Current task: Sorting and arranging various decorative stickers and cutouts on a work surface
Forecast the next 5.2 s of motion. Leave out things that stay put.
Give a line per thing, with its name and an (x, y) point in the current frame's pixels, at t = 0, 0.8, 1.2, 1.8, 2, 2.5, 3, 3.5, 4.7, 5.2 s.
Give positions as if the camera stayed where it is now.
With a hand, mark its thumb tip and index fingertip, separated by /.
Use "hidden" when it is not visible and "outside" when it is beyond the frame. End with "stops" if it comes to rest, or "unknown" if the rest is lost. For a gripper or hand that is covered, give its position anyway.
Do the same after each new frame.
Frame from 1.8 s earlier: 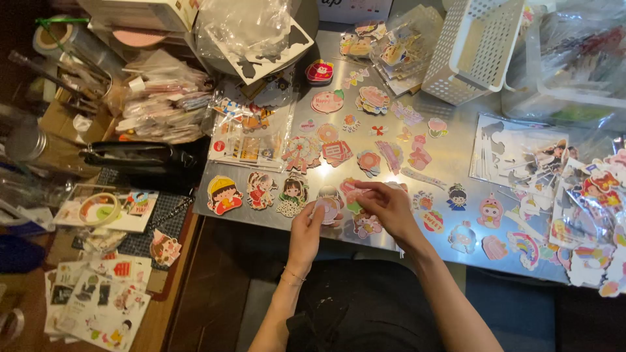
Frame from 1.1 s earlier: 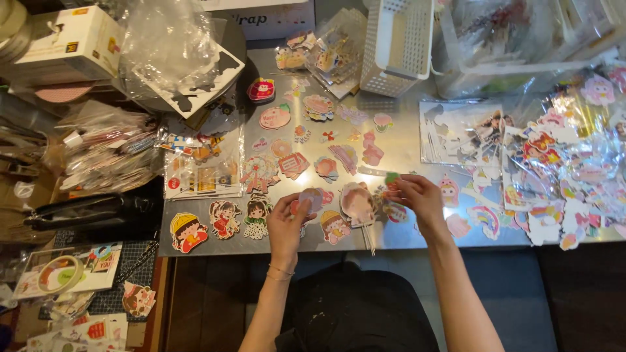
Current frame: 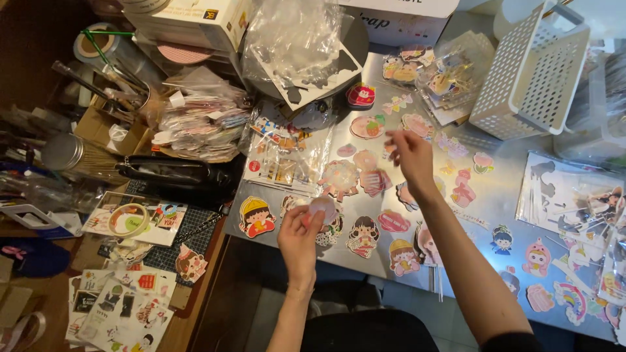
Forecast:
round pale pink scalloped cutout: (324, 208) (482, 222) (511, 227) (441, 242) (401, 238) (312, 264) hidden hidden (168, 294) (348, 274)
coral flower cutout with blue leaf: (310, 219) (308, 233) (348, 239) (390, 243) (353, 254) (284, 282) (165, 320) (121, 330) (241, 223) (339, 266)
left hand: (321, 216)/(309, 211) (308, 228)/(301, 220) (344, 237)/(344, 220) (388, 247)/(381, 236) (352, 254)/(336, 240) (280, 280)/(268, 277) (158, 330)/(154, 320) outside (149, 303)/(154, 301) (341, 267)/(343, 270)
right hand: (393, 134)/(383, 136) (476, 229)/(487, 226) (517, 232)/(519, 225) (454, 244)/(448, 229) (408, 247)/(405, 236) (301, 283)/(303, 270) (162, 317)/(170, 315) (125, 330)/(130, 327) (249, 231)/(251, 227) (351, 265)/(348, 265)

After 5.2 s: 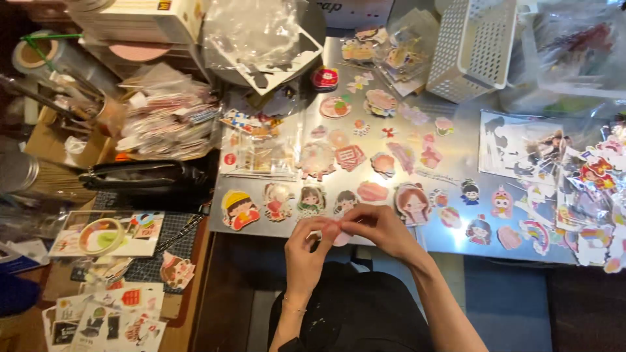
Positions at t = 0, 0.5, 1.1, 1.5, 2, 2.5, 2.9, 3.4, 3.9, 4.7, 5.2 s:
round pale pink scalloped cutout: (340, 237) (345, 130) hidden hidden hidden (343, 128) stops
coral flower cutout with blue leaf: (331, 229) (294, 219) (269, 241) (257, 240) (240, 230) (276, 233) (383, 161) (395, 155) (388, 160) (382, 158) hidden
left hand: (333, 228)/(335, 232) (281, 221)/(288, 225) (262, 244)/(270, 247) (253, 242)/(262, 244) (242, 225)/(249, 225) (283, 226)/(276, 226) (308, 209)/(308, 204) (302, 214)/(305, 211) (297, 221)/(299, 217) (292, 222)/(295, 218) (247, 233)/(250, 226)
right hand: (342, 226)/(340, 228) (349, 128)/(351, 122) (335, 141)/(337, 127) (338, 140)/(339, 123) (326, 127)/(330, 118) (297, 223)/(296, 221) (391, 167)/(396, 162) (403, 158)/(409, 156) (386, 169)/(390, 152) (377, 169)/(383, 144) (366, 149)/(372, 132)

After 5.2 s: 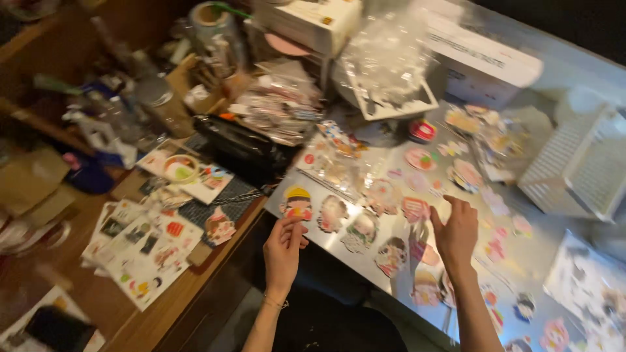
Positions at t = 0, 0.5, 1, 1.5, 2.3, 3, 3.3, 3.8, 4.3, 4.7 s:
girl cutout with pink party hat: (219, 227) hidden hidden hidden (213, 224) (218, 221) (218, 223) (216, 219) (240, 234) hidden
left hand: (298, 226)/(302, 221) (87, 301)/(69, 300) outside (142, 278)/(131, 278) (215, 238)/(204, 217) (226, 242)/(219, 211) (229, 241)/(220, 210) (228, 239)/(218, 211) (318, 241)/(319, 224) (536, 319)/(542, 315)
right hand: (432, 209)/(446, 197) (135, 252)/(148, 257) (107, 273)/(115, 267) (189, 249)/(191, 239) (249, 209)/(249, 205) (235, 229)/(237, 228) (234, 230)/(237, 221) (251, 230)/(250, 219) (473, 282)/(465, 272) outside

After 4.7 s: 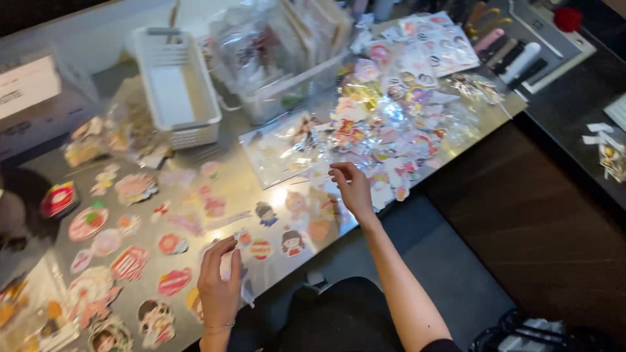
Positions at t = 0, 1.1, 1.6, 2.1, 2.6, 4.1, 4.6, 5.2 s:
small red strawberry cutout: hidden hidden hidden hidden (375, 171) outside (113, 213) (109, 212)
girl cutout in blue dress: hidden hidden hidden hidden (380, 168) outside outside outside
left hand: (234, 252)/(235, 243) (420, 200)/(417, 165) (422, 178)/(413, 165) (395, 172)/(388, 168) (374, 173)/(367, 170) outside outside outside
right hand: (333, 169)/(327, 168) (435, 161)/(429, 158) (420, 171)/(409, 165) (417, 174)/(410, 164) (427, 175)/(418, 174) outside (117, 207)/(121, 199) (11, 348)/outside

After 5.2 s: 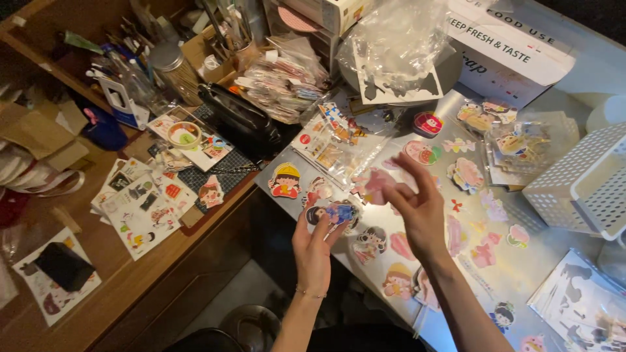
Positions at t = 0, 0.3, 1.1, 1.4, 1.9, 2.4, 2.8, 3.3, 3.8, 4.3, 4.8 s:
girl cutout in blue dress: (330, 214) (245, 232) (259, 240) (281, 210) (285, 215) (307, 223) (318, 227) (370, 247) (356, 227) (317, 196) (317, 196)
pink gift box cutout: (379, 186) (290, 219) (387, 249) (523, 295) (500, 266) (470, 250) (505, 264) (511, 272) stops
small lilac cutout with white back: hidden hidden hidden hidden hidden hidden hidden hidden (289, 248) (276, 240) (311, 250)
small white paper piece: hidden hidden hidden hidden hidden hidden hidden hidden (271, 257) (253, 249) (289, 253)
left hand: (324, 215)/(318, 195) (236, 237)/(208, 210) (251, 242)/(246, 221) (277, 212)/(270, 192) (282, 217)/(271, 203) (305, 226)/(292, 212) (317, 230)/(306, 214) (367, 245)/(353, 220) (281, 254)/(284, 246) (267, 245)/(266, 238) (303, 247)/(307, 241)
right hand: (384, 189)/(399, 156) (293, 214)/(298, 201) (398, 261)/(398, 259) (527, 311)/(521, 309) (514, 262)/(511, 262) (460, 254)/(486, 250) (511, 262)/(516, 261) (415, 249)/(413, 240) (354, 233)/(358, 234) (317, 213)/(318, 210) (342, 261)/(341, 255)

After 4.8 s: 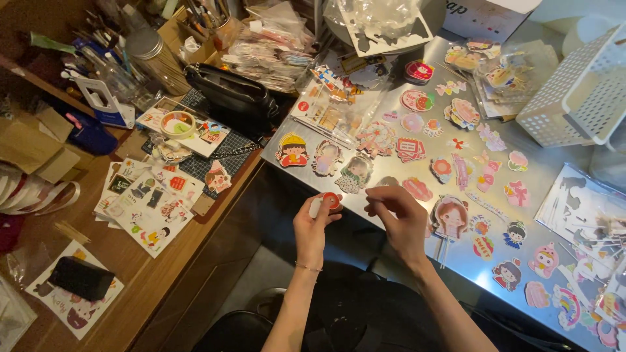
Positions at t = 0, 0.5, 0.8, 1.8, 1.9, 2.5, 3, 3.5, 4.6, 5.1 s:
small lilac cutout with white back: (335, 201) (384, 199) (479, 188) (519, 229) (528, 238) (543, 253) (461, 149) (464, 190) hidden hidden
round red-orange cutout: (331, 201) (373, 212) (390, 217) (402, 203) (421, 214) (398, 198) (361, 206) (416, 193) (379, 218) (372, 210)
small white paper piece: (316, 207) (356, 210) (375, 216) (387, 203) (405, 213) (382, 199) (347, 212) (398, 200) hidden hidden
left hand: (328, 198)/(330, 193) (370, 203)/(370, 194) (388, 209)/(391, 204) (399, 204)/(398, 193) (418, 212)/(417, 205) (394, 198)/(393, 190) (358, 207)/(355, 202) (418, 196)/(410, 189) (374, 216)/(387, 197) (376, 219)/(374, 183)
right hand: (370, 200)/(369, 194) (402, 221)/(396, 208) (483, 200)/(489, 191) (529, 237)/(531, 236) (534, 243)/(536, 243) (550, 265)/(553, 266) (467, 157)/(472, 154) (468, 199)/(468, 193) (377, 212)/(375, 216) (378, 206)/(376, 206)

